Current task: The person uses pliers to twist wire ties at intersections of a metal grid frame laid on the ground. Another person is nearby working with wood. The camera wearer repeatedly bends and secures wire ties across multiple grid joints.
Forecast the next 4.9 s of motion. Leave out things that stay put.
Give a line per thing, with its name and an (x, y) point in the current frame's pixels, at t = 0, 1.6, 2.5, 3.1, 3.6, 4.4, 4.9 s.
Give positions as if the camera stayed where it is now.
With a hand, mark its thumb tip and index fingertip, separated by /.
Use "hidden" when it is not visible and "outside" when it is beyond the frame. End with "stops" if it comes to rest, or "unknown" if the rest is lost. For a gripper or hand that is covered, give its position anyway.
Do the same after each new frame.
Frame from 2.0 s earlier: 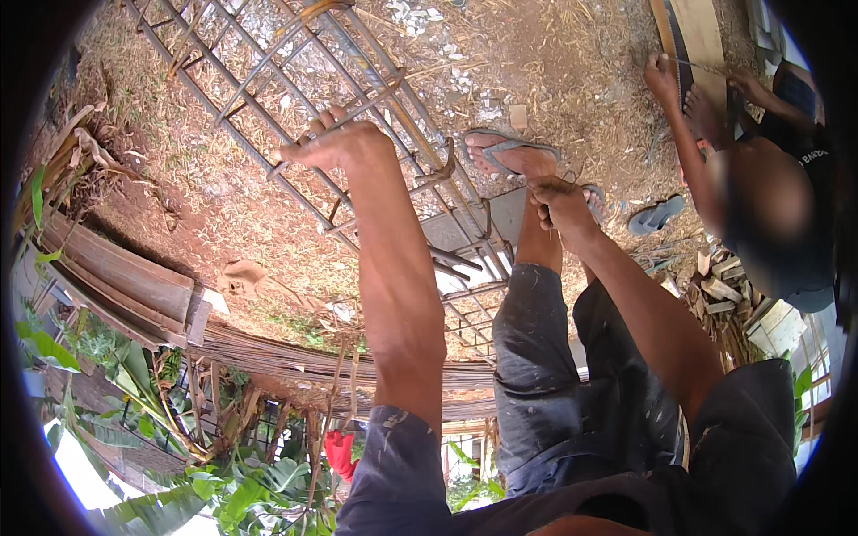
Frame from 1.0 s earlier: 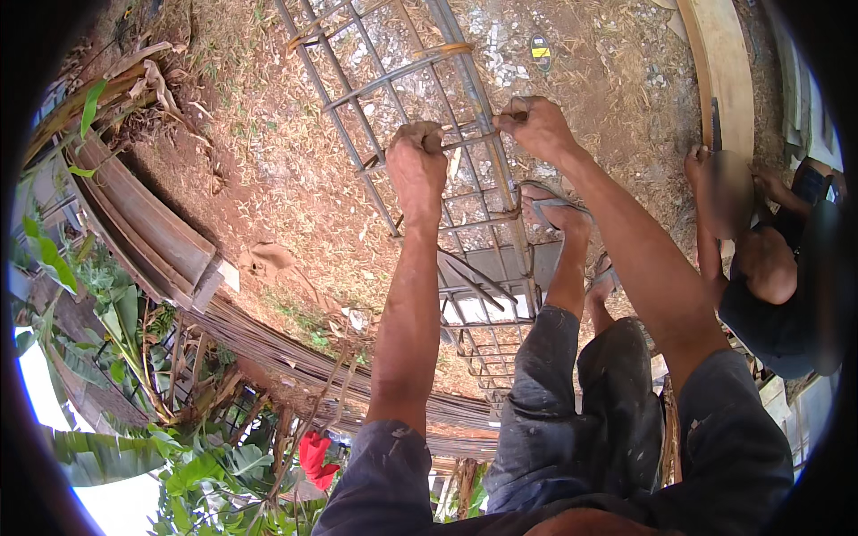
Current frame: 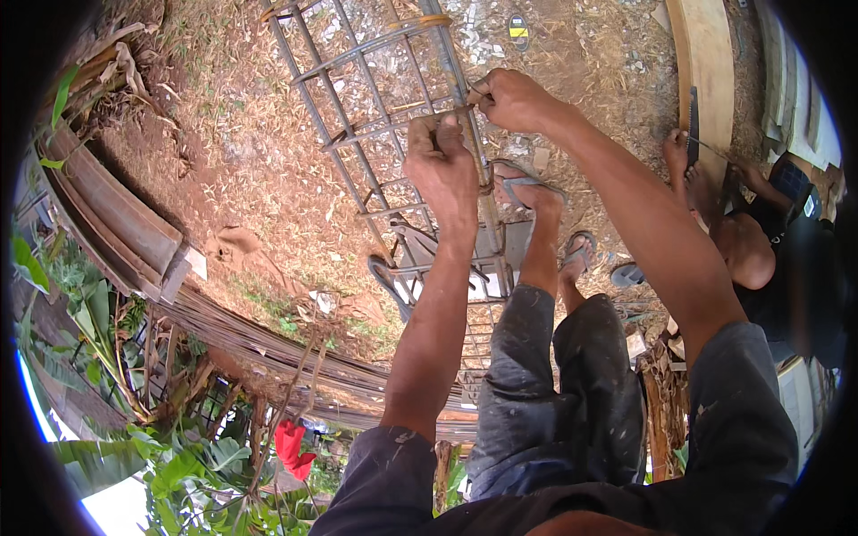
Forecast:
long-handled steel pliers: (426, 244) (426, 244) (426, 244) (426, 244) (431, 246) (542, 79) (539, 92)
thin tie wire: (465, 98) (488, 100) (494, 118) (504, 119) (485, 99) (496, 98) (499, 104)
left hand: (451, 126)/(452, 125) (484, 139)/(477, 117) (484, 117)/(486, 101) (483, 110)/(481, 98) (435, 231)/(419, 240) (503, 110)/(510, 105) (506, 119)/(508, 110)
right hand: (485, 106)/(475, 100) (486, 117)/(490, 116) (496, 130)/(502, 130) (508, 121)/(508, 137) (493, 268)/(503, 258) (606, 99)/(552, 64) (606, 99)/(554, 81)

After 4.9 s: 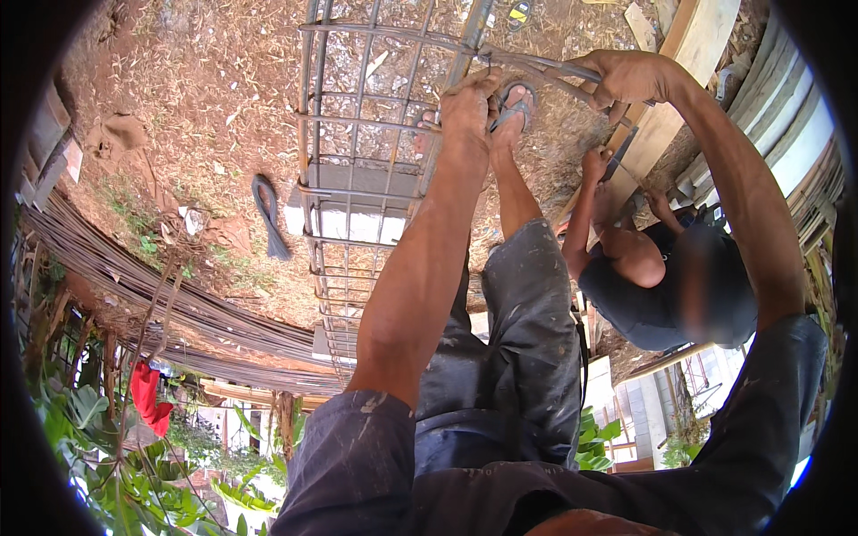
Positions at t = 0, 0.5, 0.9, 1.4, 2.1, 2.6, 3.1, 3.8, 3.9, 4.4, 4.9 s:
long-handled steel pliers: (550, 74) (544, 87) (551, 70) (528, 59) (539, 92) (527, 90) (545, 92) (540, 79) (539, 75) (506, 111) (419, 241)
left hand: (495, 78)/(497, 72) (490, 80)/(494, 86) (537, 70)/(522, 67) (549, 58)/(533, 69) (541, 76)/(554, 91) (589, 99)/(567, 101) (528, 89)/(527, 96) (536, 60)/(542, 65) (530, 56)/(537, 63) (522, 108)/(510, 113) (313, 238)/(371, 199)
right hand: (600, 107)/(555, 70) (565, 117)/(556, 124) (598, 103)/(590, 66) (565, 70)/(559, 57) (584, 155)/(587, 121) (556, 117)/(560, 114) (561, 110)/(553, 138) (579, 102)/(587, 90) (577, 100)/(582, 82) (504, 201)/(519, 178) (442, 288)/(436, 272)

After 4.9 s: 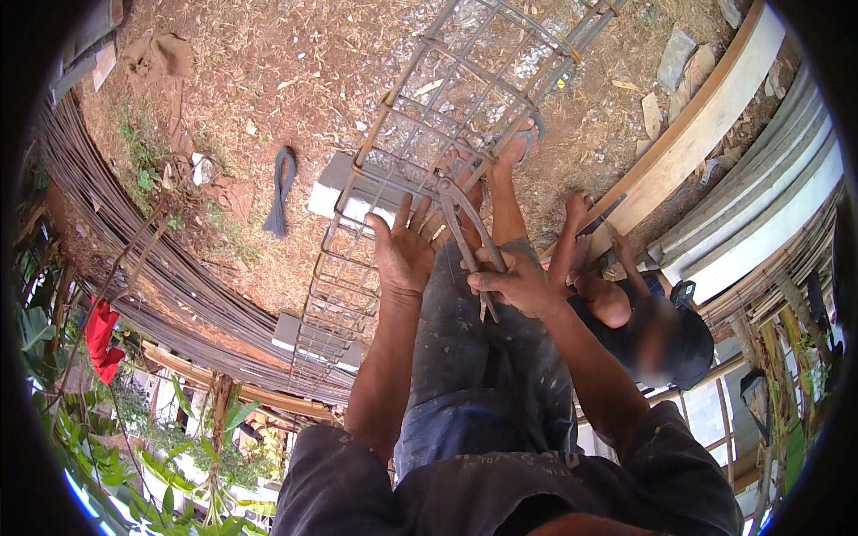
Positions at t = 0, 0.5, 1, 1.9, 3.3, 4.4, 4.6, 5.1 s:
long-handled steel pliers: (468, 234) (460, 245) (474, 197) (490, 110) hidden hidden hidden hidden
thin tie wire: hidden (430, 202) (426, 251) (470, 192) (681, 175) hidden hidden hidden
left hand: (369, 211)/(416, 196) (430, 207)/(442, 207) (426, 250)/(422, 253) (456, 179)/(466, 196) (688, 148)/(675, 133) unknown
right hand: (471, 277)/(464, 266) (485, 303)/(459, 262) (488, 236)/(465, 197) (481, 205)/(458, 186) (699, 185)/(690, 174) unknown

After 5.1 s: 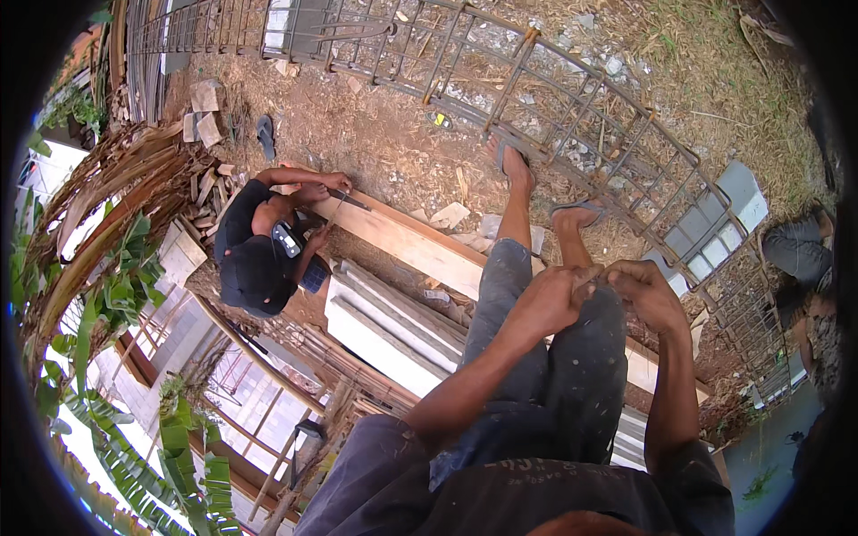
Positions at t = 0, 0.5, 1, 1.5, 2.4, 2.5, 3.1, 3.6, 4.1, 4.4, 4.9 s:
thin tie wire: (601, 275) (526, 227) (466, 97) (459, 96) (439, 121) (436, 120) (429, 98) (437, 98) (429, 101) (437, 102) (443, 110)
left hand: (586, 293)/(596, 268) (512, 230)/(515, 223) (458, 121)/(447, 115) (450, 124)/(450, 122) (424, 147)/(429, 146) (423, 147)/(427, 146) (408, 80)/(409, 79) (424, 89)/(434, 81) (412, 111)/(416, 99) (434, 102)/(440, 107) (436, 111)/(441, 119)
right hand: (607, 272)/(608, 293) (541, 218)/(551, 232) (491, 77)/(497, 75) (477, 83)/(496, 82) (454, 96)/(449, 99) (453, 100)/(450, 105) (437, 110)/(455, 114) (436, 101)/(455, 117) (437, 101)/(456, 117) (434, 100)/(455, 116) (447, 116)/(449, 110)

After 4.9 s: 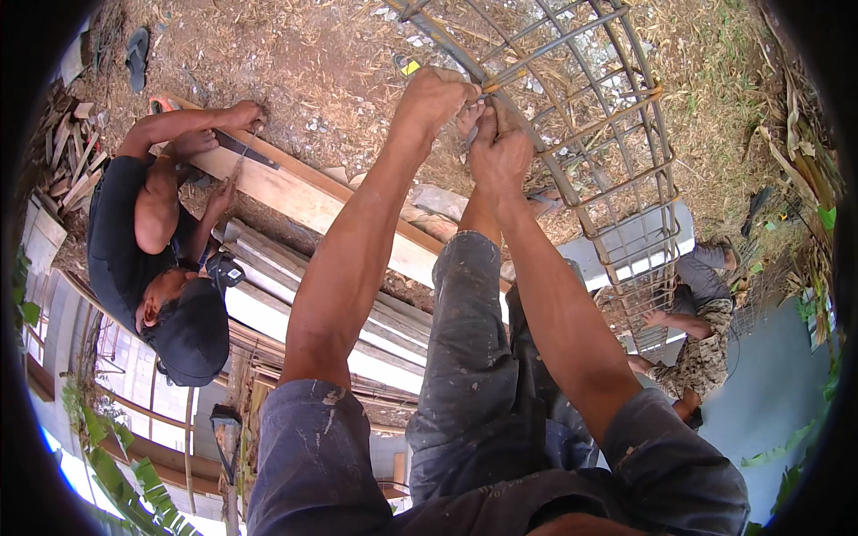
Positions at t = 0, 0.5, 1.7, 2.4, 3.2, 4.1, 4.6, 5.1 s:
long-handled steel pliers: hidden hidden (743, 60) (522, 261) (484, 172) (460, 125) (457, 120) (463, 123)
thin tie wire: (481, 95) (479, 98) (488, 92) (464, 81) (479, 98) hidden hidden hidden
left hand: (473, 94)/(471, 104) (484, 97)/(479, 100) (484, 96)/(488, 102) (456, 99)/(452, 95) (469, 112)/(466, 104) (458, 132)/(453, 118) (470, 139)/(458, 118) (472, 135)/(459, 142)

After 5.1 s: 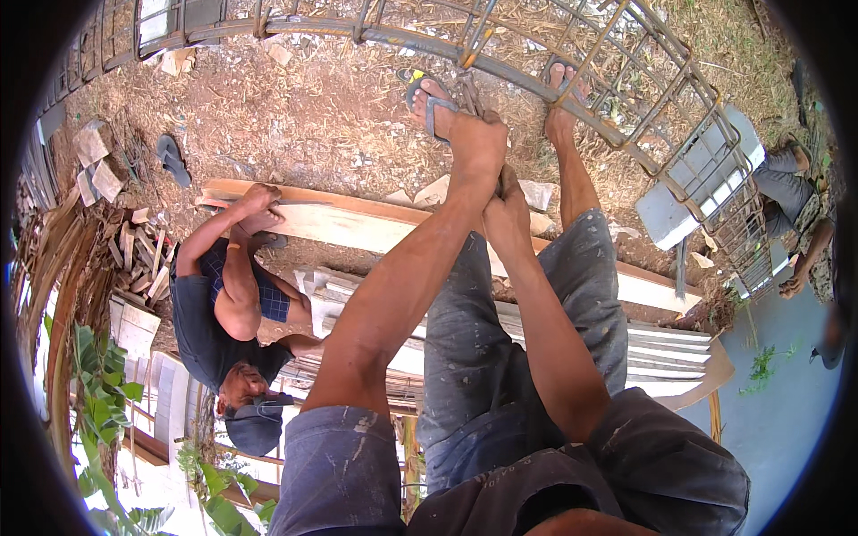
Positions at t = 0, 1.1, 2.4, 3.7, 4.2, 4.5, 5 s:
long-handled steel pliers: (477, 110) (466, 137) (466, 117) (613, 77) (608, 68) (608, 68) hidden
left hand: (491, 117)/(483, 130) (495, 137)/(473, 137) (477, 138)/(460, 141) (529, 214)/(520, 214) (449, 184)/(447, 189) (385, 198)/(378, 200) (615, 237)/(603, 228)
right hand: (471, 190)/(484, 176) (462, 193)/(443, 197) (429, 199)/(432, 194) (631, 113)/(639, 70) (615, 261)/(619, 256) (525, 343)/(520, 344) (637, 278)/(632, 275)

